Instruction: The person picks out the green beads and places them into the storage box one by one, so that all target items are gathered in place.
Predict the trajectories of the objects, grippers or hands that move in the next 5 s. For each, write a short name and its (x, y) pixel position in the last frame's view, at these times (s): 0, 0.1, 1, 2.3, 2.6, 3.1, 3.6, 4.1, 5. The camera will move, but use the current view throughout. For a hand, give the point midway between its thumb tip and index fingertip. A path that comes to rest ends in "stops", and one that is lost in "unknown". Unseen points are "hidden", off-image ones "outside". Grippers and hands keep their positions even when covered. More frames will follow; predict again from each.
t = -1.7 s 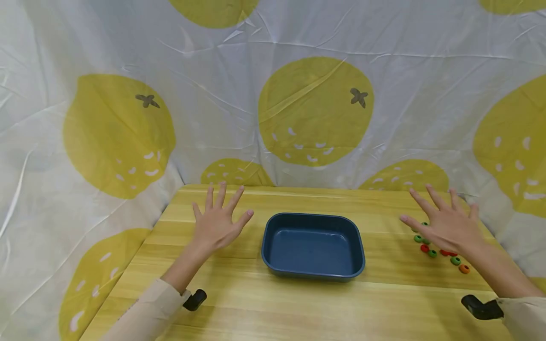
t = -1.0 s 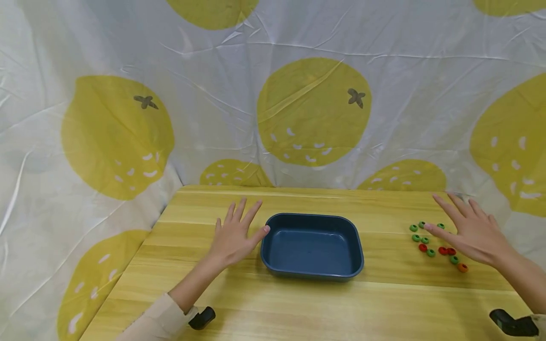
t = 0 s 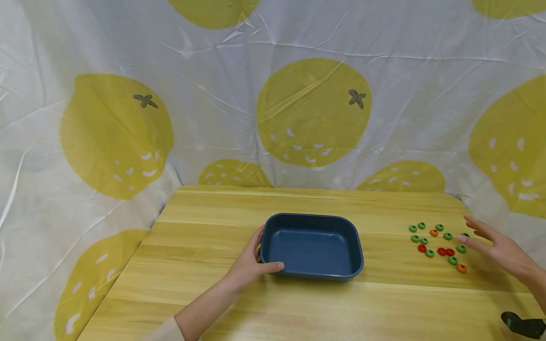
green bead: (465, 236) (465, 236) (463, 243) (467, 236) (458, 232) (432, 224) (404, 219) (385, 214) (355, 209)
right hand: (460, 226) (460, 229) (455, 243) (460, 237) (449, 234) (426, 226) (398, 221) (379, 217) (349, 213)

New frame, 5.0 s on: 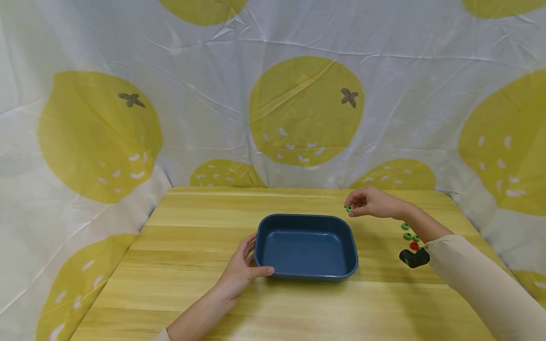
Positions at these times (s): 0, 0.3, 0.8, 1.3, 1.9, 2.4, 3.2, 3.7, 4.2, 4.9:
green bead: (349, 208) (340, 208) (319, 210) (294, 212) (272, 219) (271, 242) stops
right hand: (343, 213) (334, 213) (313, 214) (289, 215) (267, 223) (268, 222) (286, 219) (303, 218) (323, 215) (352, 214)

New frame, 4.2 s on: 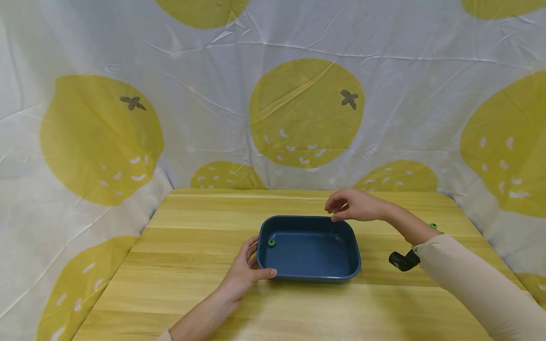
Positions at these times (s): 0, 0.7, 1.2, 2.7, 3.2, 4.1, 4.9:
green bead: (449, 245) (449, 245) (449, 245) (449, 245) (452, 246) (450, 233) (421, 223)
right hand: (324, 216) (352, 216) (372, 220) (449, 235) (447, 246) (445, 234) (416, 227)

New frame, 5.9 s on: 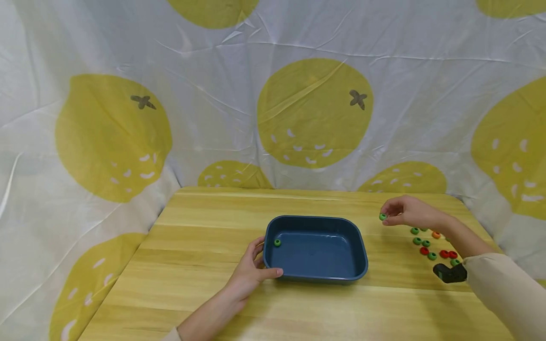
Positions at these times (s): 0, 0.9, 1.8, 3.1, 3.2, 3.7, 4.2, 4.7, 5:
green bead: (383, 216) (344, 214) (298, 216) (334, 250) stops
right hand: (377, 220) (338, 219) (293, 221) (293, 221) (297, 221) (319, 219) (341, 219) (367, 221) (381, 223)

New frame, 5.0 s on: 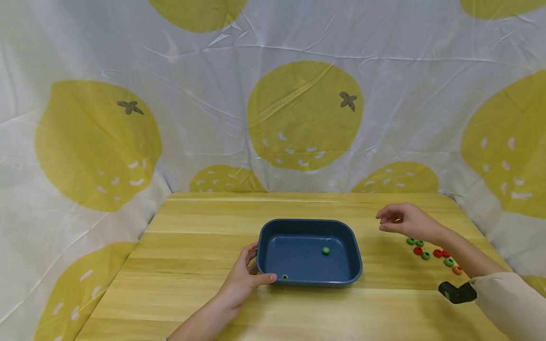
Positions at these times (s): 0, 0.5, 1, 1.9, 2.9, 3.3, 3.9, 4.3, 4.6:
green bead: (449, 261) (449, 261) (449, 261) (448, 262) (438, 247) (416, 238) (398, 234) (385, 228) (374, 225)
right hand: (374, 225) (399, 232) (426, 245) (442, 262) (431, 248) (410, 241) (391, 237) (379, 231) (368, 227)

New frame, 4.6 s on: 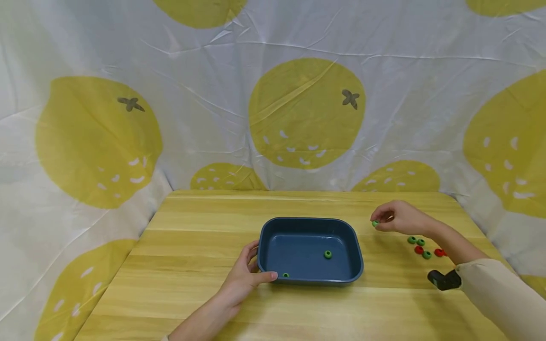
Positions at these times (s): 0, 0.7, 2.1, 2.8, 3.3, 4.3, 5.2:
green bead: (375, 224) (350, 215) (295, 217) (274, 241) stops
right hand: (369, 226) (344, 219) (290, 220) (299, 219) (317, 220) (353, 221) (387, 222)

